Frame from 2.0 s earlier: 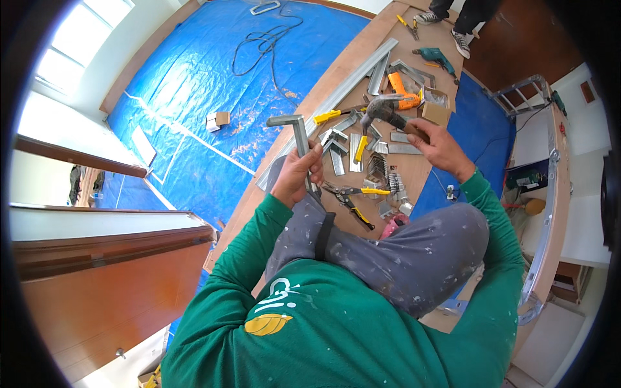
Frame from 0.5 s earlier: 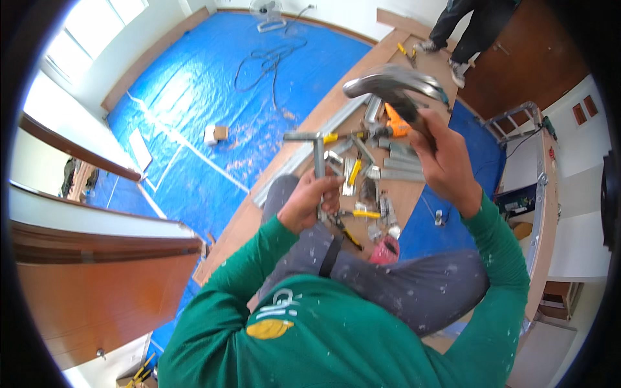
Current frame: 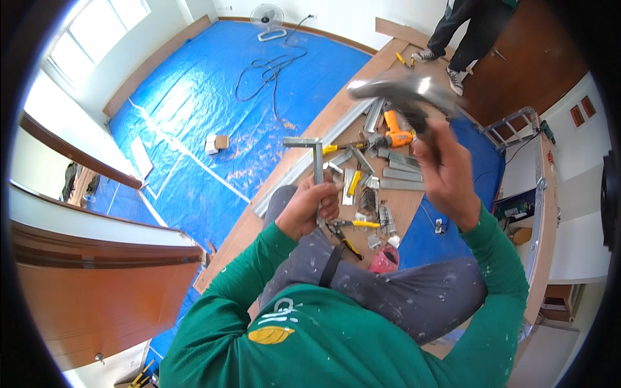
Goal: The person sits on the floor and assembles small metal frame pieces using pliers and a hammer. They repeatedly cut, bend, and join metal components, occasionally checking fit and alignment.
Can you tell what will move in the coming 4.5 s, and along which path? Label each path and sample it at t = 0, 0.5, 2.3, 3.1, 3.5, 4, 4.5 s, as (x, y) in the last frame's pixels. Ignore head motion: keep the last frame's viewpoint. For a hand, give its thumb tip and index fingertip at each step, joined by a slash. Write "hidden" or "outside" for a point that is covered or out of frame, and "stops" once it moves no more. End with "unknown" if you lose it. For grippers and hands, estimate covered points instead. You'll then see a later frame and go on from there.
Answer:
claw hammer with wooden handle: (412, 112) (453, 113) (399, 147) (395, 142) (397, 143) (393, 164) (396, 166)
L-shaped metal bracket: (317, 165) (322, 162) (313, 172) (335, 197) (343, 198) (363, 218) (375, 221)
left hand: (340, 189)/(327, 188) (345, 181)/(331, 182) (323, 196)/(316, 194) (313, 239)/(338, 232) (319, 235)/(346, 229) (335, 241)/(361, 248) (363, 242)/(381, 246)
right hand: (413, 154)/(417, 135) (420, 145)/(424, 132) (407, 168)/(413, 164) (400, 161)/(402, 163) (402, 165)/(405, 165) (388, 211)/(380, 172) (391, 206)/(387, 179)

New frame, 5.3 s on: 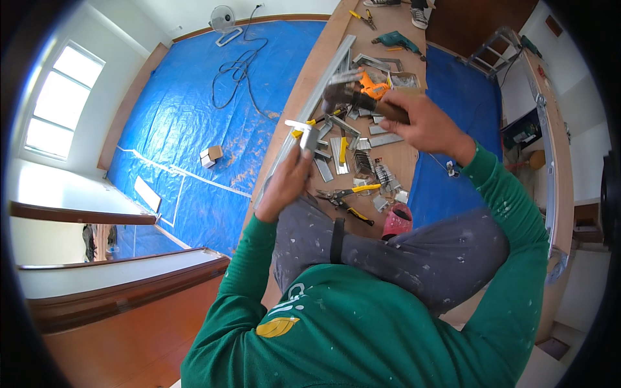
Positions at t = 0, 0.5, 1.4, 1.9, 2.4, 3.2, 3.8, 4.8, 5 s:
claw hammer with wooden handle: (374, 105) (391, 86) (393, 86) (384, 169) (361, 188) (368, 191) stops
straight metal channel piece: (385, 140) (385, 140) (385, 140) (385, 140) (385, 140) (383, 144) (385, 147) (291, 90) (272, 120)
left hand: (309, 154)/(309, 157) (314, 144)/(303, 131) (309, 139)/(304, 131) (280, 168)/(276, 165) (276, 169)/(275, 170) (276, 171)/(275, 174) (278, 169)/(276, 173) (305, 100)/(322, 102) (286, 127)/(293, 126)
right hand: (382, 125)/(384, 108) (397, 114)/(397, 97) (395, 117)/(396, 104) (383, 184)/(387, 181) (355, 206)/(354, 190) (406, 146)/(402, 132) (397, 160)/(400, 149) (316, 102)/(314, 80) (298, 150)/(294, 129)

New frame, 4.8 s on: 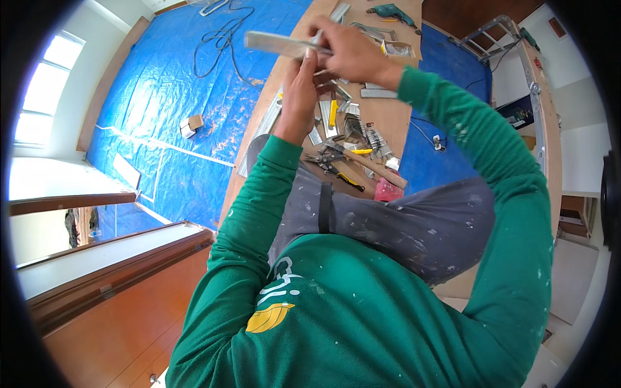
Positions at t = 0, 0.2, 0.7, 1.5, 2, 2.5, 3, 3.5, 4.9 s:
straight metal channel piece: (287, 46) (264, 78) (267, 124) (269, 125) (266, 124) (260, 130) (245, 95) (253, 69) (222, 82)
yellow and black tin snips: (335, 163) (335, 163) (335, 163) (336, 163) (334, 161) (332, 128) (293, 95) (323, 86) (346, 65)
left hand: (303, 55)/(320, 59) (279, 84)/(286, 84) (264, 125)/(276, 122) (269, 125)/(279, 123) (268, 123)/(279, 121) (276, 126)/(279, 125) (283, 96)/(275, 97) (308, 75)/(294, 73) (258, 119)/(231, 86)
right hand: (315, 57)/(314, 36) (292, 107)/(289, 85) (342, 181)/(340, 169) (350, 180)/(352, 173) (344, 168)/(349, 162) (336, 132)/(341, 131) (311, 107)/(312, 105) (342, 128)/(308, 116) (378, 79)/(352, 43)

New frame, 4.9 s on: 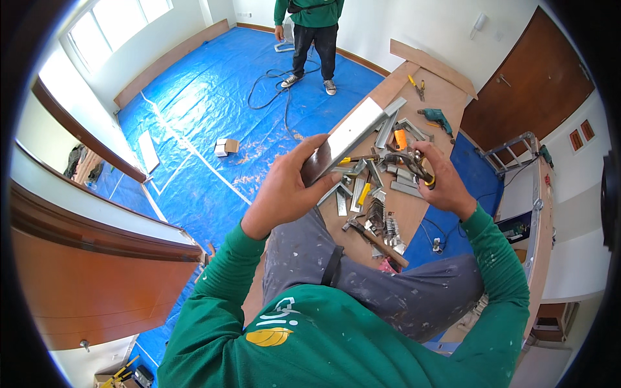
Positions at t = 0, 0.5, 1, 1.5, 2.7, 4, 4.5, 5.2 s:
straight metal channel piece: (343, 141) (354, 145) (368, 152) (361, 160) (355, 167) (376, 161) (351, 164) (348, 174)
yellow and black tin snips: (406, 162) (388, 173) (402, 173) (397, 173) (387, 179) (398, 181) (386, 179) (387, 190)
left hand: (338, 177)/(323, 141) (349, 180)/(351, 144) (366, 191)/(355, 151) (366, 186)/(363, 156) (359, 181)/(361, 170) (376, 191)/(368, 167) (356, 180)/(360, 169) (367, 168)/(366, 171)
right hand: (419, 178)/(413, 146) (402, 193)/(406, 164) (409, 193)/(415, 165) (406, 192)/(412, 165) (400, 204)/(401, 185) (406, 200)/(404, 181) (396, 200)/(402, 186) (399, 211)/(405, 194)

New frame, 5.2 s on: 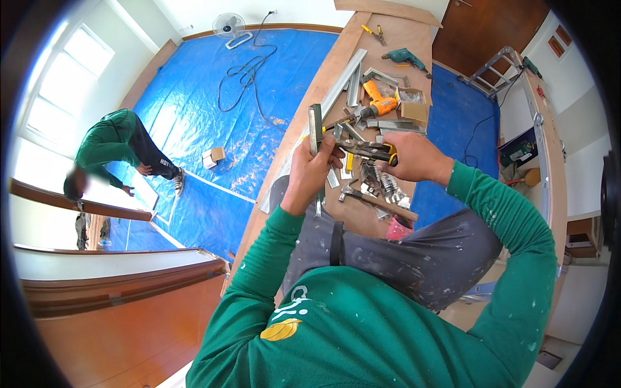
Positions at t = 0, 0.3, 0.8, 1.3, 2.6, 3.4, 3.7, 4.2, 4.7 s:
straight metal channel piece: (317, 148) (316, 152) (320, 138) (332, 130) (316, 149) (319, 156) stops
yellow and black tin snips: (367, 150) (371, 153) (372, 149) (383, 145) (365, 149) (369, 156) (373, 155) (365, 154) (364, 157)
left hand: (334, 136)/(335, 139) (331, 140)/(336, 143) (337, 136)/(336, 148) (342, 136)/(334, 147) (340, 140)/(334, 142) (340, 150)/(338, 153) (343, 148)/(336, 150) (335, 160)/(334, 167) (337, 159)/(334, 159)
right hand: (386, 168)/(388, 148) (399, 170)/(386, 142) (399, 167)/(386, 136) (399, 161)/(385, 134) (392, 162)/(397, 147) (394, 169)/(398, 158) (394, 170)/(400, 159) (393, 170)/(400, 160) (378, 173)/(392, 164)

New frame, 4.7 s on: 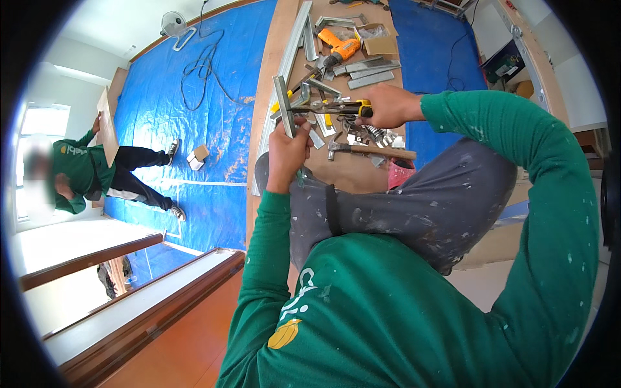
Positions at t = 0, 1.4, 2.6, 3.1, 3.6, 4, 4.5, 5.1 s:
straight metal channel piece: (288, 120) (334, 127) (288, 79) (303, 79) (311, 82) (313, 71) (307, 100) (316, 114)
yellow and black tin snips: (338, 109) (363, 140) (350, 84) (358, 94) (363, 95) (364, 87) (337, 125) (338, 140)
left hand: (307, 120)/(305, 121) (391, 152)/(390, 157) (297, 91)/(298, 98) (309, 96)/(307, 104) (315, 100)/(311, 94) (324, 91)/(300, 75) (346, 138)/(353, 142) (356, 153)/(360, 155)
right hand: (358, 121)/(370, 107) (367, 151)/(374, 159) (373, 108)/(385, 105) (377, 119)/(392, 111) (383, 122)/(399, 113) (376, 112)/(400, 114) (328, 141)/(339, 151) (330, 154)/(342, 163)

